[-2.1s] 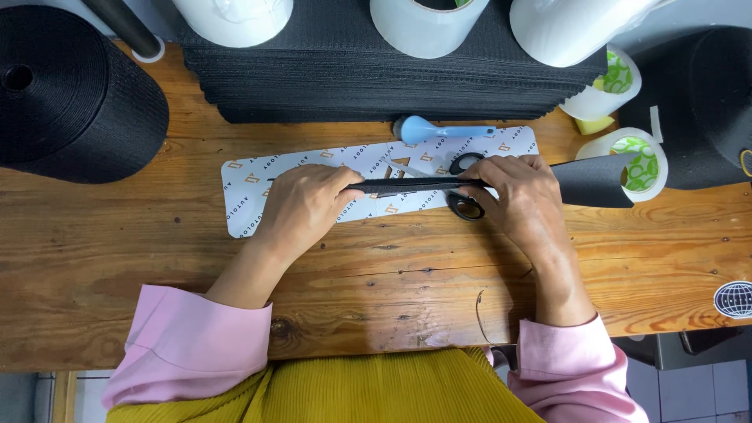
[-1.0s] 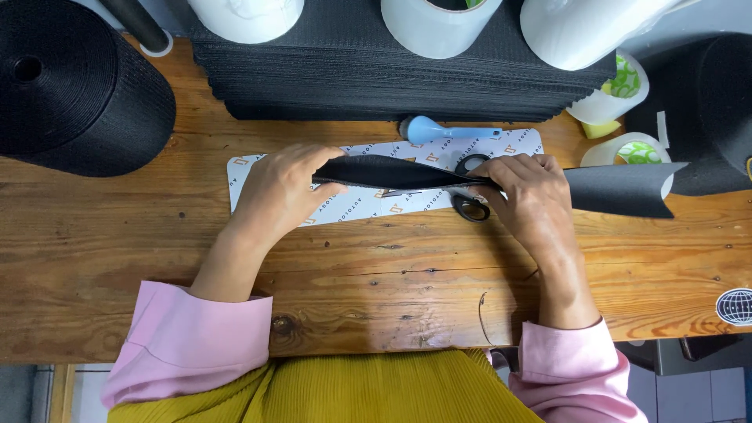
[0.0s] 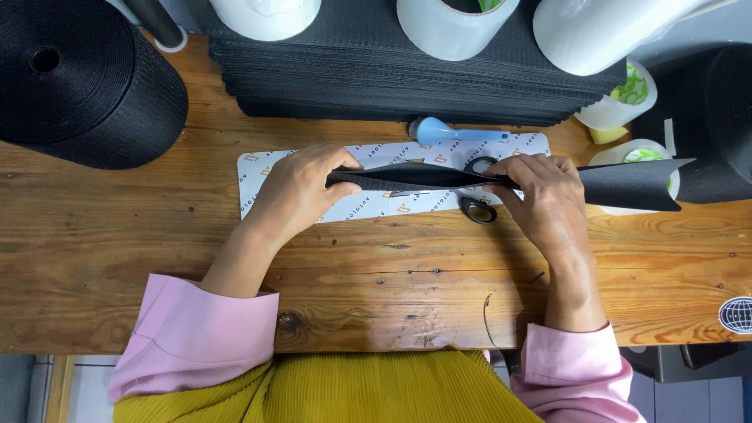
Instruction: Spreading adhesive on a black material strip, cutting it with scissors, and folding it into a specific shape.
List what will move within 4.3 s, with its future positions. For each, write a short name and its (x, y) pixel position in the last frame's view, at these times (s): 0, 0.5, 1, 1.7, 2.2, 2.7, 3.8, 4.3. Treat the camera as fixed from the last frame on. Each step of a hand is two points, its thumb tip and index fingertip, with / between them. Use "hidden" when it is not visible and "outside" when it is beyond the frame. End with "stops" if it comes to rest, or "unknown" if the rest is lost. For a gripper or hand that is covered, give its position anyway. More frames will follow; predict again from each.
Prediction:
black fabric strip: (470, 179) (473, 181) (474, 183) (459, 191) (436, 192) (424, 189) (399, 183) (387, 180)
left hand: (355, 189)/(352, 170) (354, 187)/(351, 174) (349, 201)/(363, 165) (374, 207)/(386, 177) (370, 194)/(373, 181) (368, 210)/(379, 169) (355, 200)/(363, 165) (355, 187)/(354, 168)
right hand: (488, 188)/(494, 174) (488, 190)/(496, 180) (482, 190)/(486, 180) (451, 196)/(453, 189) (450, 210)/(457, 176) (454, 193)/(460, 186) (455, 196)/(467, 174) (454, 193)/(465, 175)

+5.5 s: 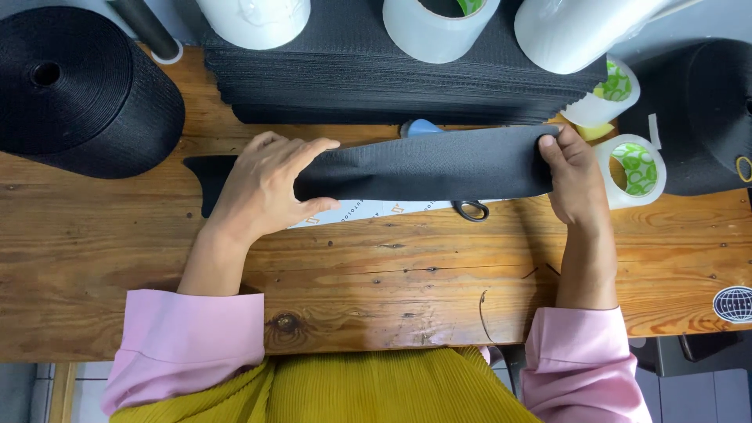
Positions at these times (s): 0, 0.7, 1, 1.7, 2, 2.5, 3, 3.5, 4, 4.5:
black fabric strip: (382, 170) (398, 174) (398, 177) (409, 161) (407, 157) (407, 150) (413, 146) (406, 142) (419, 129) (416, 162)
left hand: (336, 204)/(336, 145) (281, 149)/(279, 148) (283, 145)/(274, 150) (260, 134)/(257, 105) (251, 126)/(240, 92) (238, 118)/(227, 85) (236, 116)/(250, 95) (235, 120)/(211, 85) (208, 141)/(232, 95) (229, 130)/(224, 136)
right hand: (545, 135)/(536, 134) (563, 138)/(555, 143) (559, 135)/(557, 143) (594, 121)/(583, 124) (591, 122)/(585, 123) (586, 130)/(589, 123) (595, 126)/(590, 122) (583, 130)/(607, 111) (619, 129)/(608, 110) (600, 138)/(606, 135)

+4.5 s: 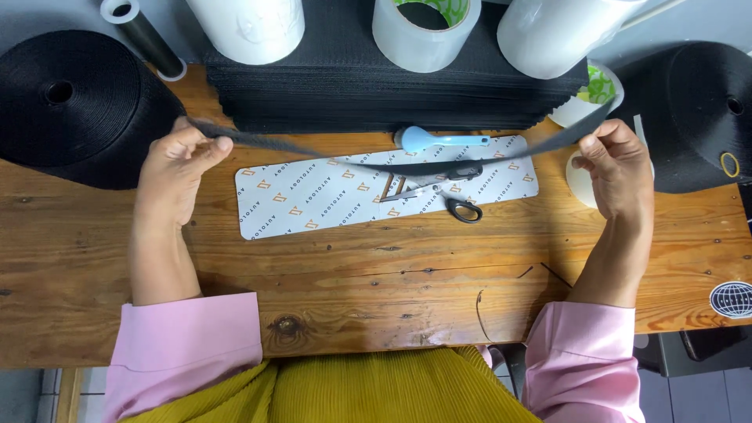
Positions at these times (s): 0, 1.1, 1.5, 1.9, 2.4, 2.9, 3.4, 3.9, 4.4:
black fabric strip: (409, 167) (399, 150) (398, 150) (402, 160) (396, 168) (395, 169) (393, 157) (385, 165) (384, 174)
left hand: (230, 142)/(225, 147) (236, 142)/(219, 142) (236, 145)/(233, 126) (246, 163)/(247, 148) (323, 210)/(316, 143) (333, 210)/(334, 170) (328, 180)/(330, 159) (326, 186)/(327, 168) (324, 184)/(324, 170)
right hand: (586, 139)/(592, 137) (557, 164)/(563, 135) (562, 159)/(572, 146) (553, 159)/(556, 151) (539, 160)/(538, 151) (539, 158)/(532, 143) (553, 140)/(564, 119) (471, 206)/(477, 146) (460, 224)/(466, 140)

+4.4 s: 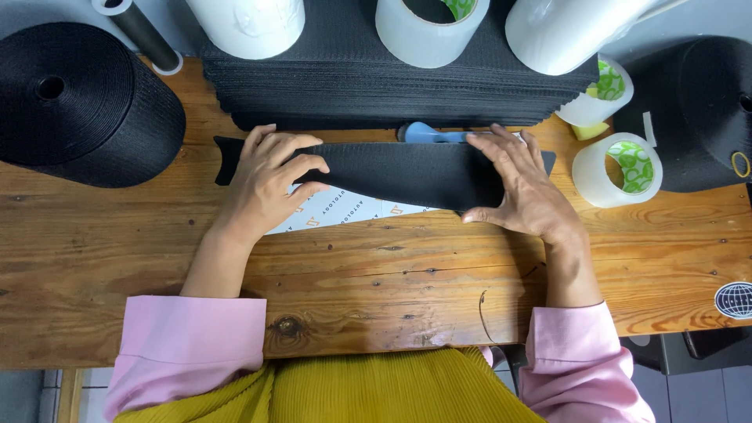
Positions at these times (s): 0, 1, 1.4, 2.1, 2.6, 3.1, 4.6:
black fabric strip: (385, 172) (379, 171) (381, 171) (382, 159) (379, 157) (380, 157) (383, 167)
left hand: (323, 181)/(324, 168) (319, 180)/(318, 132) (315, 190)/(319, 149) (302, 169)/(310, 154) (292, 157)/(314, 163) (301, 166)/(314, 170) (307, 169)/(304, 152)
right hand: (463, 222)/(470, 136) (457, 209)/(456, 147) (467, 196)/(465, 135) (468, 182)/(474, 149) (478, 184)/(478, 151) (479, 181)/(479, 169) (478, 179)/(472, 166)

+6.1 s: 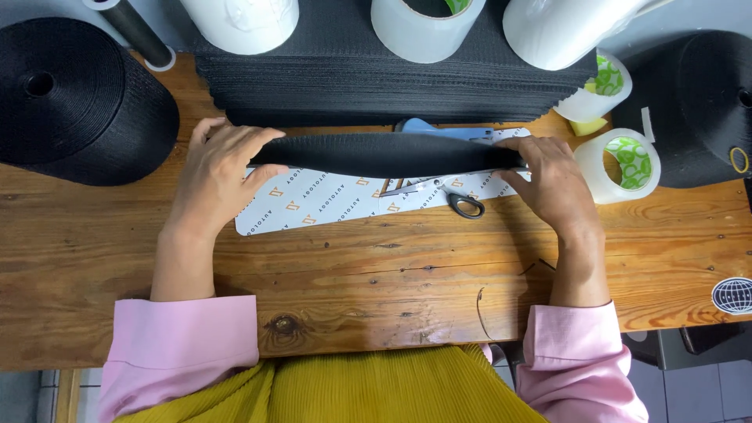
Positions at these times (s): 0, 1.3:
black fabric strip: (382, 155) (405, 152)
left hand: (286, 166)/(283, 131) (296, 181)/(281, 133)
right hand: (500, 176)/(501, 144) (561, 126)/(582, 88)

